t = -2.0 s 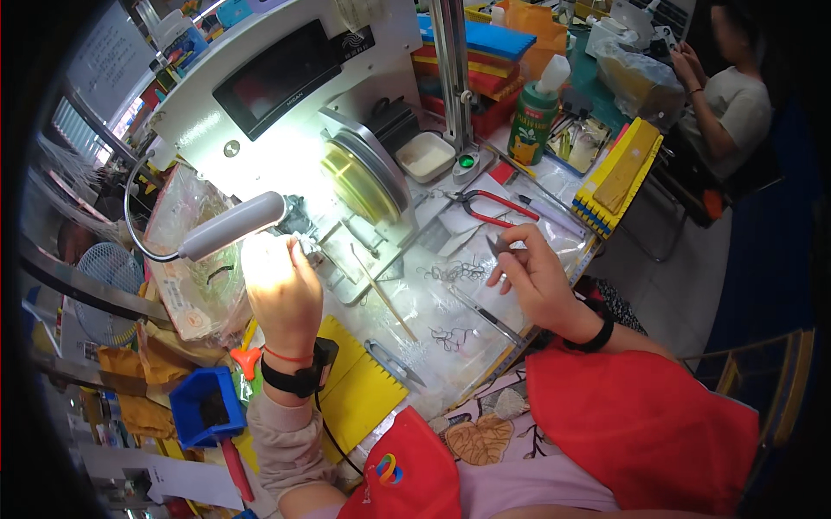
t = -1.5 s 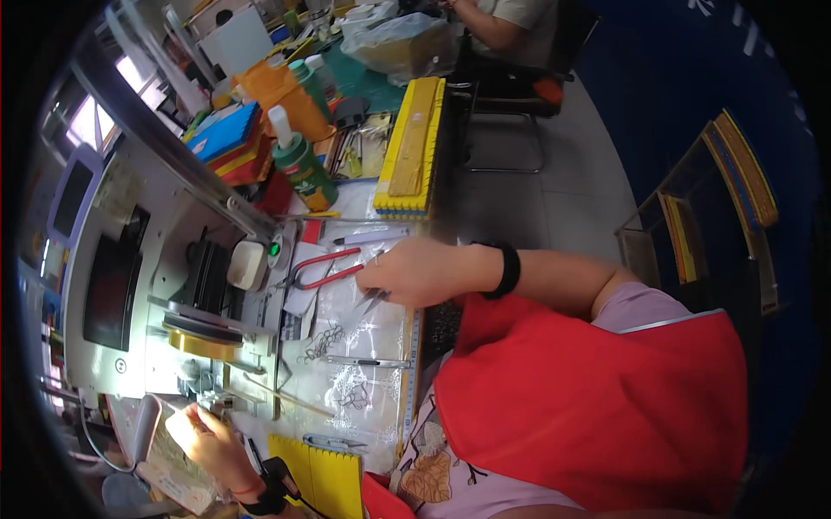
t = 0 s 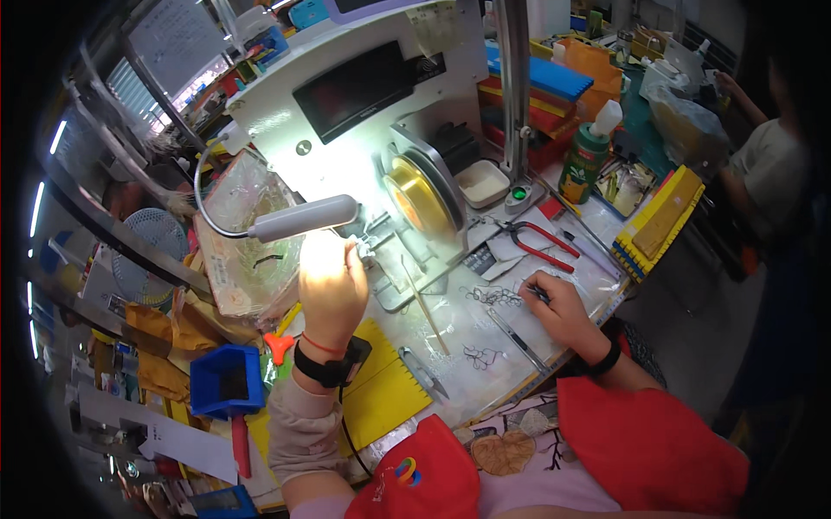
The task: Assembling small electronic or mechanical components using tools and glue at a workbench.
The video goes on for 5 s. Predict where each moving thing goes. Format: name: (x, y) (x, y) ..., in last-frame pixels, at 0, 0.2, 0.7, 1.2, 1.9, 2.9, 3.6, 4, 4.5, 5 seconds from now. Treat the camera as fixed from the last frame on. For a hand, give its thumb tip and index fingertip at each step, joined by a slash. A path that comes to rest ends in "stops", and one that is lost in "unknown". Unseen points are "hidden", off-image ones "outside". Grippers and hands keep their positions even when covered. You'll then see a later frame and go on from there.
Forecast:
light blue thread snips: (539, 293) (536, 293) (538, 294) (540, 295) (539, 295) (399, 283) (388, 266) (397, 252) (389, 231) (400, 231)
left hand: (352, 253)/(351, 246) (349, 253)/(348, 249) (348, 253)/(346, 250) (345, 253)/(343, 248) (347, 250)/(346, 249) (337, 250)/(347, 230) (353, 258)/(354, 250) (238, 244)/(233, 243) (350, 258)/(352, 255) (364, 254)/(361, 243)
right hand: (525, 296)/(529, 293) (522, 294)/(526, 292) (522, 295)/(528, 295) (523, 295)/(527, 294) (525, 296)/(526, 297) (391, 259)/(377, 296) (377, 248)/(381, 277) (374, 255)/(380, 256) (365, 238)/(371, 245) (374, 240)/(380, 247)

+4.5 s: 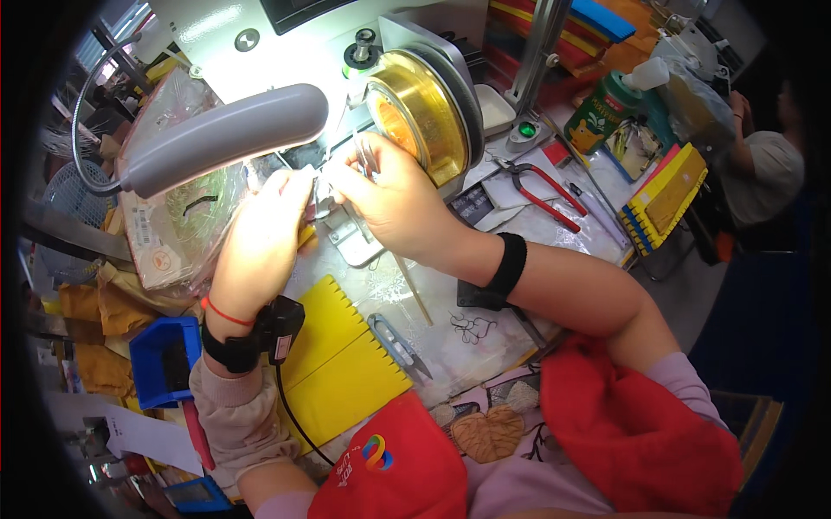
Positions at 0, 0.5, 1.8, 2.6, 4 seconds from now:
light blue thread snips: (362, 158) (380, 159) (494, 239) stops
translucent white glue bottle: hidden hidden (643, 70) (517, 175) (637, 72)
small fish hook: hidden (327, 174) hidden (385, 208) hidden
left hand: (306, 196)/(308, 190) (327, 191)/(323, 176) (377, 241)/(384, 237) (370, 241)/(386, 231) (389, 244)/(397, 238)
right hand: (329, 168)/(337, 178) (343, 171)/(351, 182) (621, 63)/(651, 70) (434, 187)/(457, 175) (513, 305)/(529, 277)

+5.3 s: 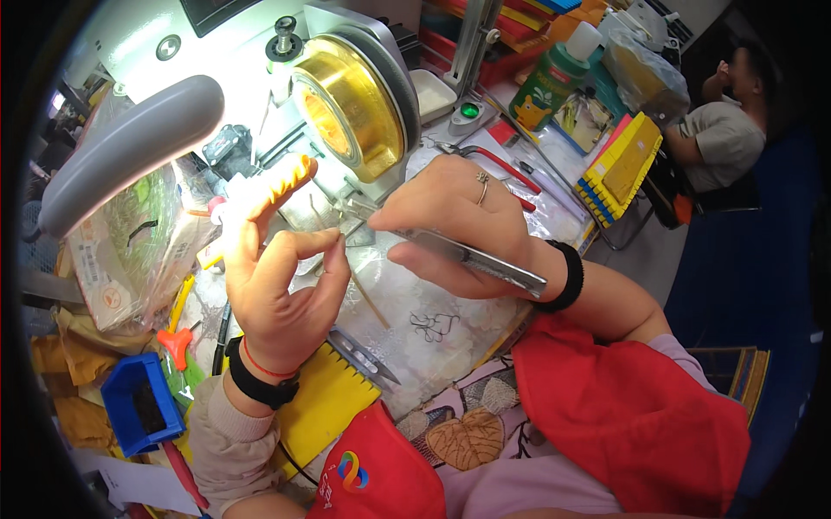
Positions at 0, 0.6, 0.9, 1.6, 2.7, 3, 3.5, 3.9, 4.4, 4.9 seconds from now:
long metal tweezers: (454, 252) (438, 287) (432, 294) (432, 294) (432, 294) (432, 294) (432, 294) (432, 294) hidden hidden
small fish hook: (344, 230) (332, 217) hidden hidden hidden hidden hidden hidden (496, 332) (523, 327)
left hand: (329, 242)/(326, 242) (311, 231)/(310, 224) (269, 156)/(267, 151) (345, 130)/(344, 132) (410, 249)/(411, 250) (412, 252)/(418, 261) (413, 292)/(416, 291) (438, 289)/(441, 285) (485, 358)/(480, 352) (484, 348)/(476, 338)
right hand: (397, 247)/(390, 219) (430, 279)/(415, 274) (422, 88)/(413, 73) (462, 71)/(472, 72) unknown

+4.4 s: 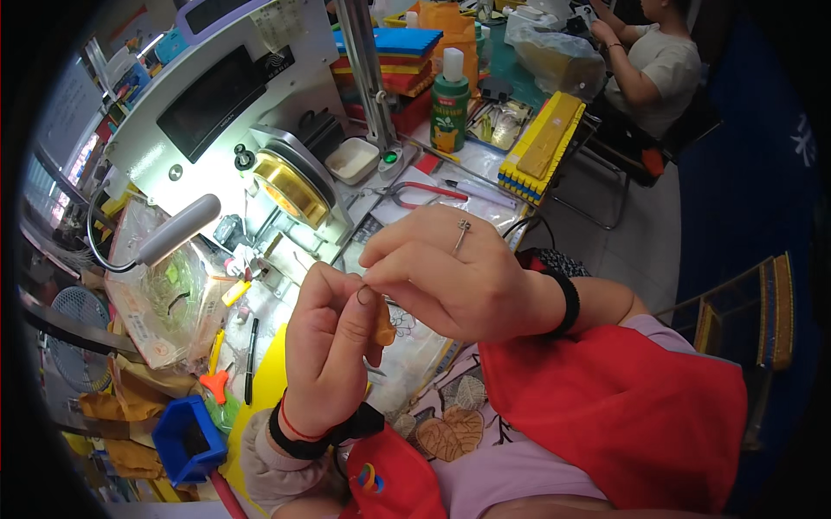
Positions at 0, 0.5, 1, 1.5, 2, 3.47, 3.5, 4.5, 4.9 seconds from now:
small fish hook: (362, 278) (383, 273) hidden hidden hidden hidden hidden hidden hidden
left hand: (361, 295)/(369, 298) (372, 296)/(362, 289) (568, 261)/(598, 206) (514, 211)/(535, 171) (510, 214)/(534, 176) (497, 223)/(512, 175) (488, 226)/(503, 175) (354, 311)/(341, 279) (354, 307)/(350, 280)
right hand: (381, 282)/(380, 273) (404, 275)/(412, 259) (581, 249)/(595, 236) (604, 141)/(604, 142) (563, 130)/(565, 131) (564, 114)/(561, 116) (565, 105)/(561, 107) unknown

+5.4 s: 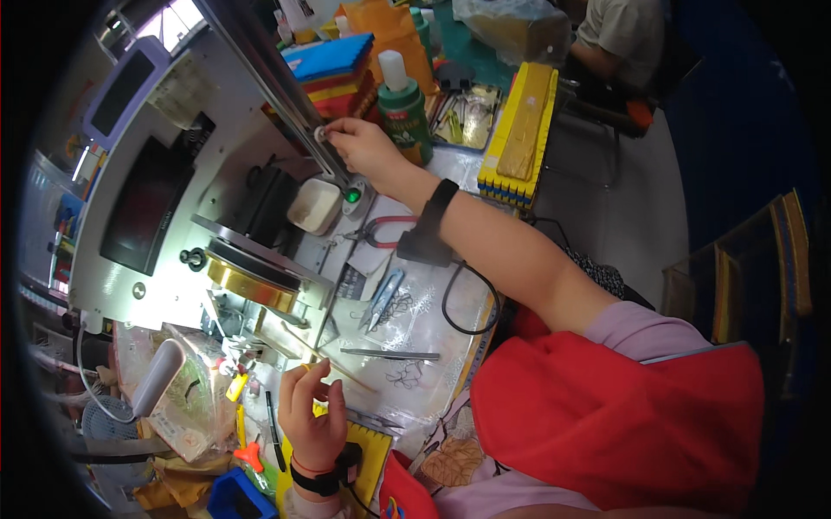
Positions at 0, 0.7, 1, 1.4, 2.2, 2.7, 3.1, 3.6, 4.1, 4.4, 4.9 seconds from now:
small fish hook: hidden hidden hidden hidden hidden (381, 370) (371, 363) (330, 379) (278, 368) (246, 348) (235, 337)
left hand: (335, 385)/(328, 364) (300, 377)/(266, 346) (236, 294)/(213, 262) (253, 342)/(226, 303) (399, 389)/(380, 384) (380, 377)/(374, 382) (362, 373)/(353, 370) (329, 386)/(324, 393) (266, 360)/(232, 356) (216, 340)/(212, 342) (229, 404)/(215, 380)
right hand: (327, 136)/(319, 140) (318, 149)/(310, 155) (267, 226)/(260, 230) (319, 248)/(310, 240) (413, 363)/(391, 369) (396, 367)/(384, 364) (379, 358)/(376, 354) (335, 378)/(336, 375) (283, 358)/(277, 352) (254, 349)/(257, 342) (235, 336)/(244, 328)

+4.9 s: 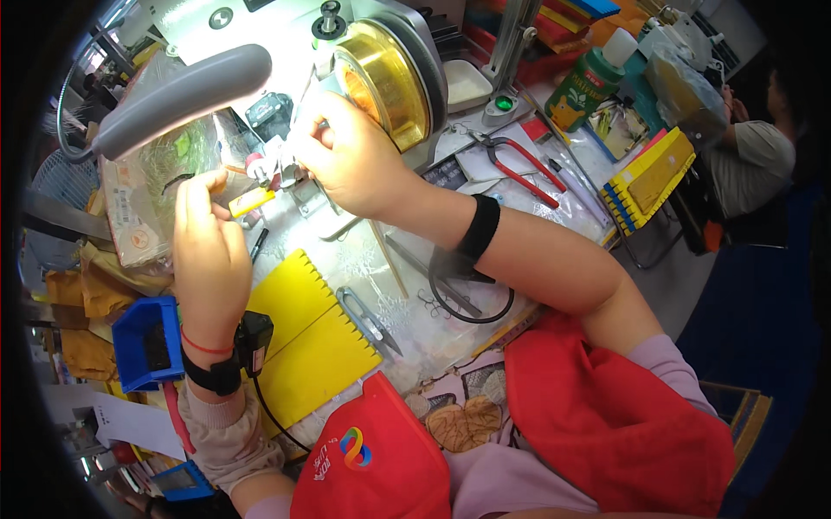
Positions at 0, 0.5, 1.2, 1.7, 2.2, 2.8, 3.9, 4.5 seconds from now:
left hand: (222, 218)/(223, 181) (263, 240)/(241, 218) (244, 200)/(247, 138) (275, 237)/(242, 211) (341, 199)/(329, 141) (290, 209)/(287, 191) (245, 148)/(252, 143) (288, 127)/(302, 124)
right hand: (289, 143)/(305, 142) (286, 149)/(297, 144) (283, 145)/(302, 144) (284, 143)/(295, 139) (362, 359)/(359, 344) (366, 353)/(364, 337) (293, 145)/(283, 146) (301, 153)/(309, 156)

